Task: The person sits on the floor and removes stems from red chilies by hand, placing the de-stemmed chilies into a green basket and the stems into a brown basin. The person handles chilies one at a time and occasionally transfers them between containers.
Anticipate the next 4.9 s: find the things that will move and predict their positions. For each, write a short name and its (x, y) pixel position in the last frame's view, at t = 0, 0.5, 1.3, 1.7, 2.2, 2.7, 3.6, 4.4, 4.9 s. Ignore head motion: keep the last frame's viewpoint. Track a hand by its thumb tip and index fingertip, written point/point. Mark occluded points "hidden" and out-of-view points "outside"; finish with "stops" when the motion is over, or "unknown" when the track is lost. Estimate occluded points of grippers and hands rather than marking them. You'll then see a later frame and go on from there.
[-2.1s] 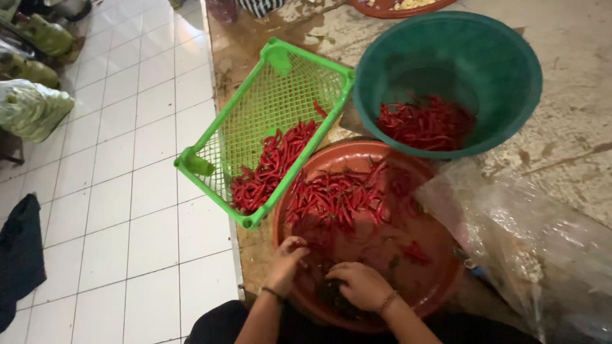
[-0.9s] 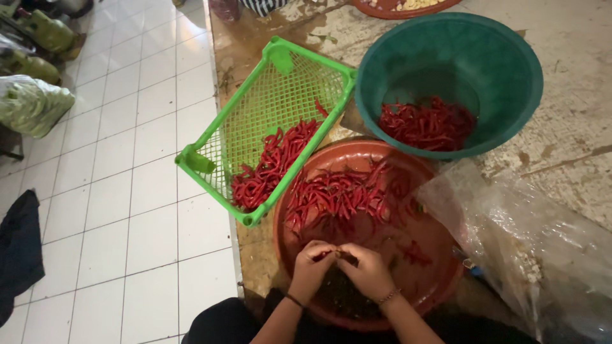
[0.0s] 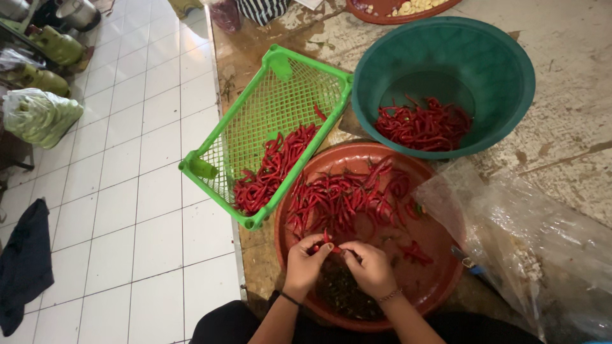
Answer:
curved red chili: (332, 247) (334, 251) (288, 218) (274, 172) hidden hidden hidden hidden hidden
left hand: (330, 246)/(329, 240) (330, 247)/(331, 240) (278, 214)/(282, 210) (263, 162)/(268, 160) (304, 232)/(303, 226) (328, 262)/(321, 251) (333, 253)/(334, 251) (330, 250)/(335, 252) (321, 249)/(328, 248)
right hand: (347, 252)/(343, 245) (345, 257)/(343, 252) (350, 264)/(345, 264) (353, 267)/(348, 270) (366, 263)/(360, 257) (354, 258)/(352, 253) (346, 261)/(340, 259) (347, 263)/(344, 261) (339, 284)/(333, 284)

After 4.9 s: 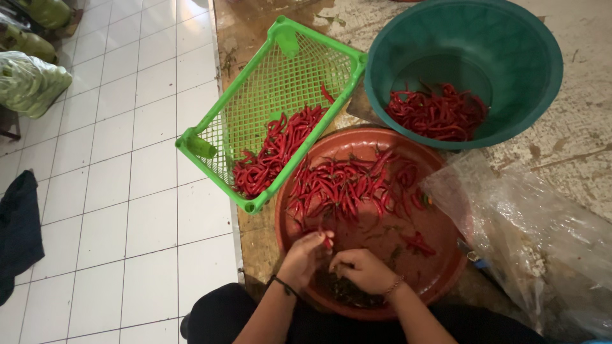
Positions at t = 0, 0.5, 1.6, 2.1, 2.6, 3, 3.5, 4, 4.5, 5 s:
plump red chili: (326, 242) (286, 240) hidden hidden hidden hidden hidden hidden hidden hidden
short red chili: hidden hidden (332, 236) (334, 234) (332, 237) (341, 247) (346, 233) (304, 231) (299, 233) hidden
left hand: (321, 235)/(328, 234) (285, 229)/(290, 229) (326, 244)/(326, 241) (333, 239)/(332, 235) (333, 240)/(334, 233) (339, 247)/(342, 241) (331, 234)/(335, 229) (291, 228)/(292, 224) (305, 237)/(302, 227) (311, 231)/(314, 224)
right hand: (338, 271)/(332, 271) (355, 250)/(343, 244) (350, 248)/(347, 242) (342, 251)/(342, 244) (347, 249)/(345, 244) (352, 246)/(348, 246) (362, 234)/(357, 234) (359, 236)/(351, 236) (351, 254)/(350, 249) (348, 251)/(347, 250)

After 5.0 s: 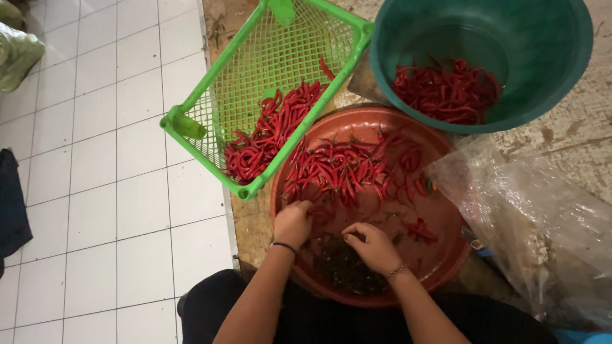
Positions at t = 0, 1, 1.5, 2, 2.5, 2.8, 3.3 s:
slender red chili: (315, 211) (327, 214) (330, 217) (290, 201) (268, 141) (272, 124) hidden
left hand: (308, 215)/(311, 207) (329, 215)/(328, 209) (325, 213)/(327, 216) (278, 192)/(282, 189) (247, 122)/(262, 127) (255, 103)/(266, 101) (261, 180)/(281, 174)
right hand: (346, 236)/(345, 235) (344, 237)/(342, 236) (345, 237)/(344, 237) (344, 248)/(337, 244) (345, 245)/(338, 242) stops

